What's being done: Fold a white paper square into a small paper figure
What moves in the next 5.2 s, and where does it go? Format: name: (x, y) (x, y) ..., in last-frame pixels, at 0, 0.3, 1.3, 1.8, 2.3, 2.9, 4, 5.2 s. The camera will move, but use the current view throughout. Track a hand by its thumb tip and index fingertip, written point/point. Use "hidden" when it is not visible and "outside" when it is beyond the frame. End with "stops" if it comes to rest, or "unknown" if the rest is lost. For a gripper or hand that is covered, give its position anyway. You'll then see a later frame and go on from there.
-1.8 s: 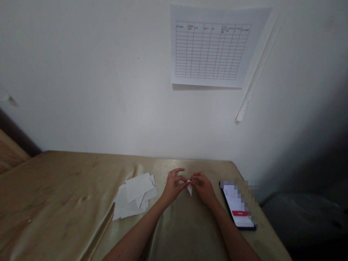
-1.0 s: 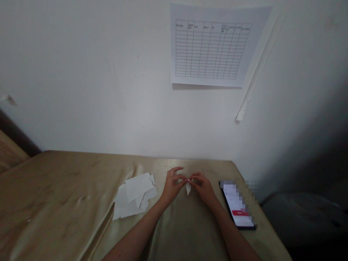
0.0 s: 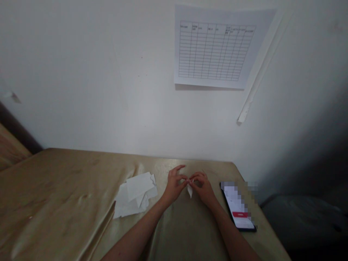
small white paper crane: (190, 188) (191, 189) (193, 187) (188, 180) (191, 175) (189, 183) stops
left hand: (188, 180)/(189, 180) (189, 181)/(190, 180) (189, 181)/(189, 180) (184, 176)/(185, 176) (186, 178)/(186, 178) (186, 183)/(186, 181) (186, 183)/(185, 182) (185, 184)/(184, 184)
right hand: (190, 182)/(190, 184) (190, 182)/(191, 183) (191, 180)/(192, 181) (190, 181)/(193, 182) (196, 177)/(195, 179) (193, 181)/(193, 183) stops

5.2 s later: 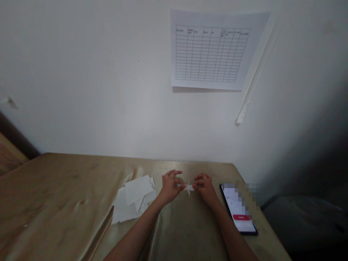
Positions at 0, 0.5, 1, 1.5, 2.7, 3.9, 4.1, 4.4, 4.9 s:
small white paper crane: (189, 188) (186, 185) (187, 183) (187, 182) (223, 170) (227, 168) stops
left hand: (185, 187)/(184, 187) (181, 183)/(180, 183) (180, 181)/(178, 182) (177, 179)/(178, 180) (179, 187)/(179, 181) (179, 186)/(179, 181) (179, 186)/(180, 180) (180, 186)/(182, 179) (161, 190)/(166, 176)
right hand: (194, 186)/(194, 188) (192, 186)/(191, 188) (196, 184)/(194, 186) (197, 183)/(195, 184) (229, 175)/(234, 177) (227, 170)/(237, 172) (214, 171)/(219, 166) (195, 185)/(195, 175) (195, 185)/(195, 176)

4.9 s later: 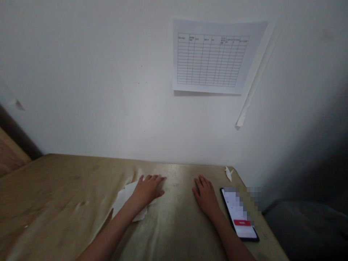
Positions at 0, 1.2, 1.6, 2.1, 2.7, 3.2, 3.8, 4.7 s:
white paper square: (137, 191) (189, 189) (190, 190) (190, 189) (190, 189) (190, 190) (190, 189) (188, 191)
left hand: (161, 193)/(166, 179) (193, 200)/(198, 194) (188, 198)/(192, 186) (189, 194)/(189, 180) (187, 194)/(183, 177) (188, 206)/(189, 190) (185, 190)/(186, 189) (182, 199)/(184, 194)
right hand: (195, 188)/(195, 179) (200, 190)/(195, 184) (199, 192)/(195, 185) (195, 193)/(194, 180) (201, 190)/(200, 179) (194, 203)/(193, 187) (197, 189)/(195, 192) (196, 188)/(194, 189)

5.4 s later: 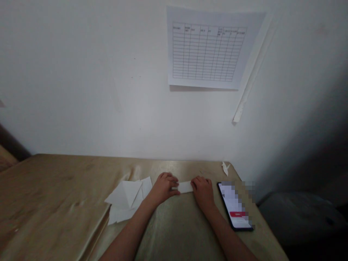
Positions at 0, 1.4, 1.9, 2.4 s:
right hand: (193, 182)/(191, 184) (194, 189)/(195, 187) stops

